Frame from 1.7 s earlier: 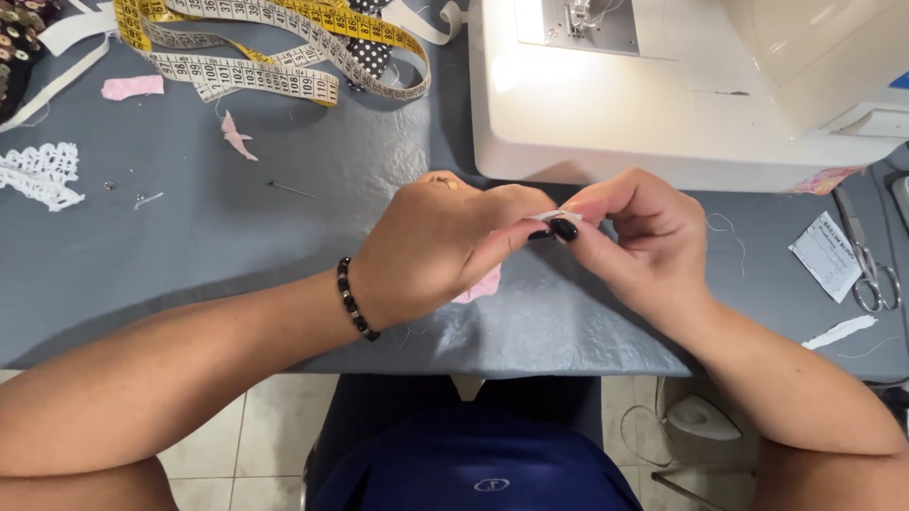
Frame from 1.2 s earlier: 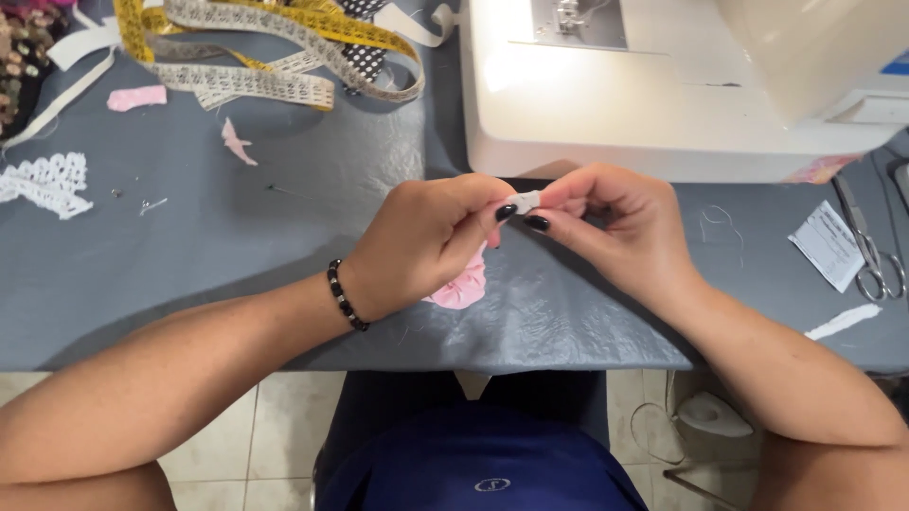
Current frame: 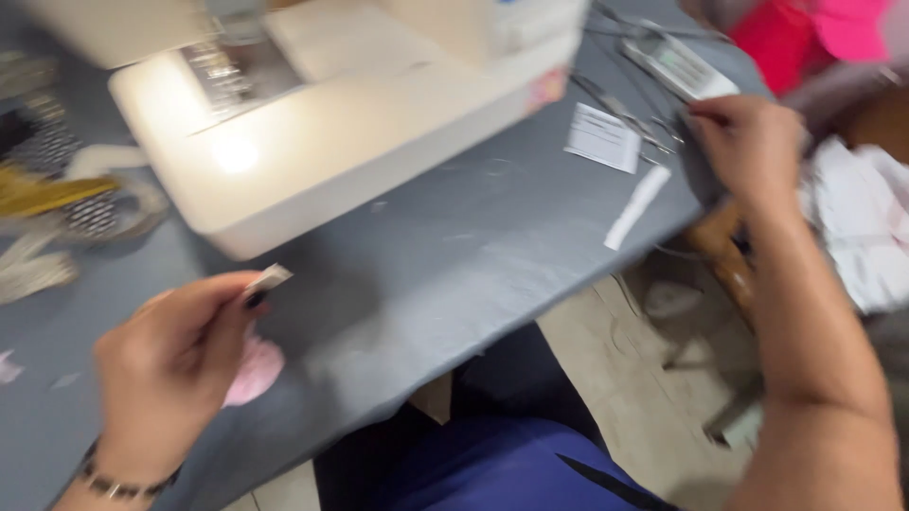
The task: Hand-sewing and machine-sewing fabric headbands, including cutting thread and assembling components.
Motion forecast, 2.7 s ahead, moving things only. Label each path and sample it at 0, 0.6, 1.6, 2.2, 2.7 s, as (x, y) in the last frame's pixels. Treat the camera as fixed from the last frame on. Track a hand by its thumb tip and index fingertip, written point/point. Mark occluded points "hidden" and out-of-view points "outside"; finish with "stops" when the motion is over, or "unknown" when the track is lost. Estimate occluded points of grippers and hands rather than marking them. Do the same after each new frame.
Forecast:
left hand: (238, 301)/(257, 286) (152, 108)/(180, 146) (133, 110)/(171, 140) (156, 110)/(183, 139) (176, 98)/(190, 144)
right hand: (697, 117)/(693, 106) (274, 109)/(246, 103) (235, 43)/(273, 44) (279, 101)/(256, 98) (290, 11)/(283, 12)

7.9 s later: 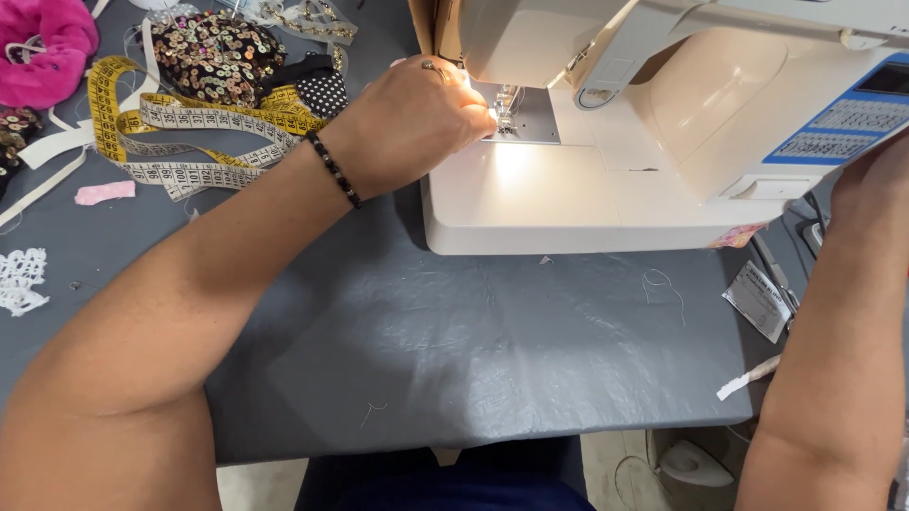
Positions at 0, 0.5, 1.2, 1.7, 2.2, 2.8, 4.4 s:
left hand: (420, 132)/(442, 147) (431, 134)/(444, 144) (418, 128)/(453, 148) (446, 130)/(467, 136) (422, 116)/(443, 138) (407, 128)/(432, 140) (401, 133)/(431, 149)

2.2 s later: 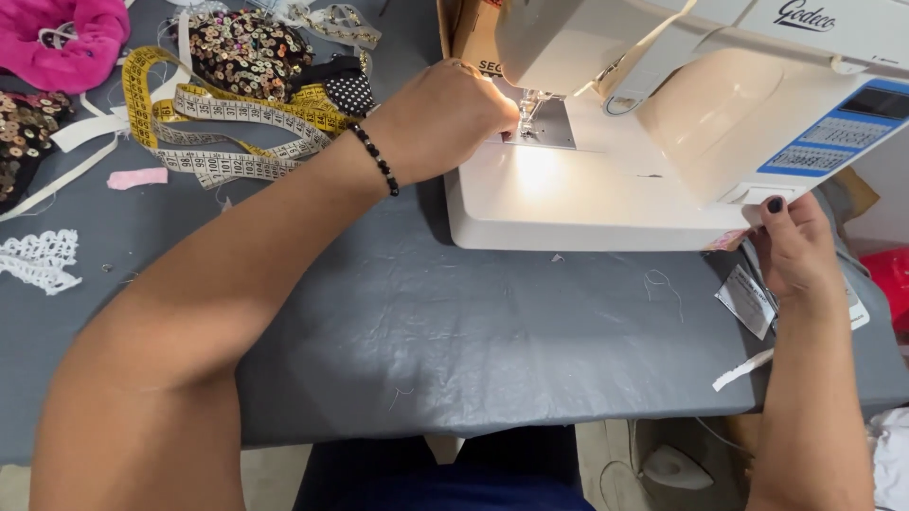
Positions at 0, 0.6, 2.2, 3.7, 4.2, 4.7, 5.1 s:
left hand: (455, 114)/(476, 135) (441, 124)/(467, 136) (436, 129)/(465, 144) (446, 147)/(462, 145) (425, 140)/(463, 147) stops
right hand: (772, 200)/(763, 171) (762, 198)/(765, 181) (628, 57)/(615, 54) unknown

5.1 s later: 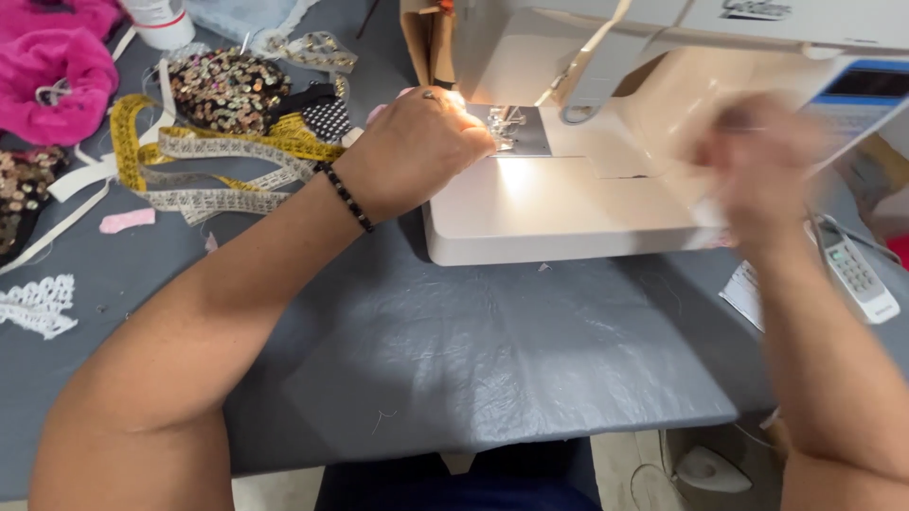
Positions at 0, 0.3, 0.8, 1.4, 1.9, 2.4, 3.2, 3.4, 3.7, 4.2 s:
pink fabric headband with white elastic: (378, 114) (380, 107) (379, 107) (375, 111) (380, 110) (373, 108) (382, 110) (384, 107) (383, 109) (392, 97)
left hand: (409, 158)/(440, 161) (430, 145)/(454, 156) (405, 151)/(437, 157) (398, 151)/(437, 155) (411, 150)/(440, 151) (450, 147)/(456, 153) (401, 144)/(441, 153) (393, 158)/(435, 156) (397, 156)/(435, 160) (395, 140)/(438, 153)
right hand: (721, 139)/(710, 150) (598, 60)/(577, 62) (555, 98)/(537, 118) (551, 105)/(546, 124) (737, 162)/(833, 164) (753, 199)/(745, 157) (752, 194)/(744, 168) (754, 191)/(744, 161) (772, 193)/(758, 153) (647, 226)/(677, 186)

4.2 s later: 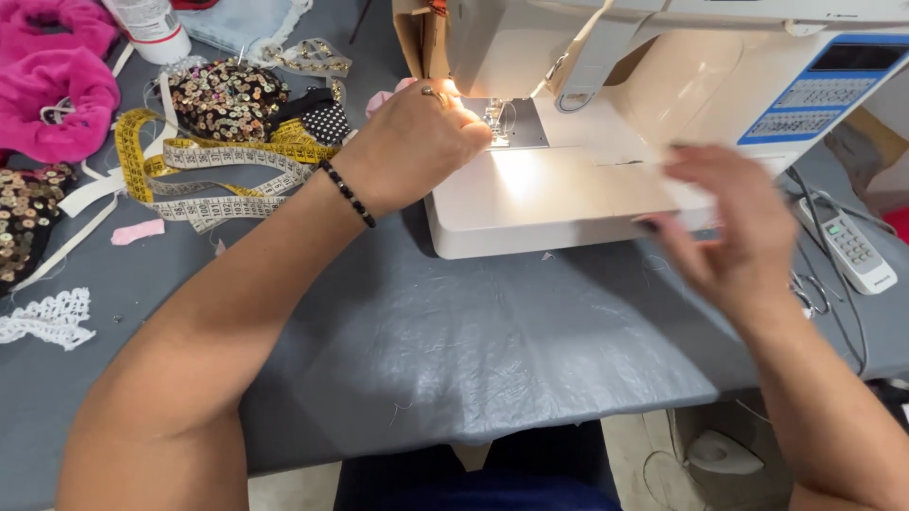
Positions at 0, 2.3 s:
pink fabric headband with white elastic: (386, 99) (397, 85)
left hand: (391, 141)/(434, 151) (433, 128)/(432, 118)
right hand: (643, 211)/(670, 170) (834, 133)/(848, 103)

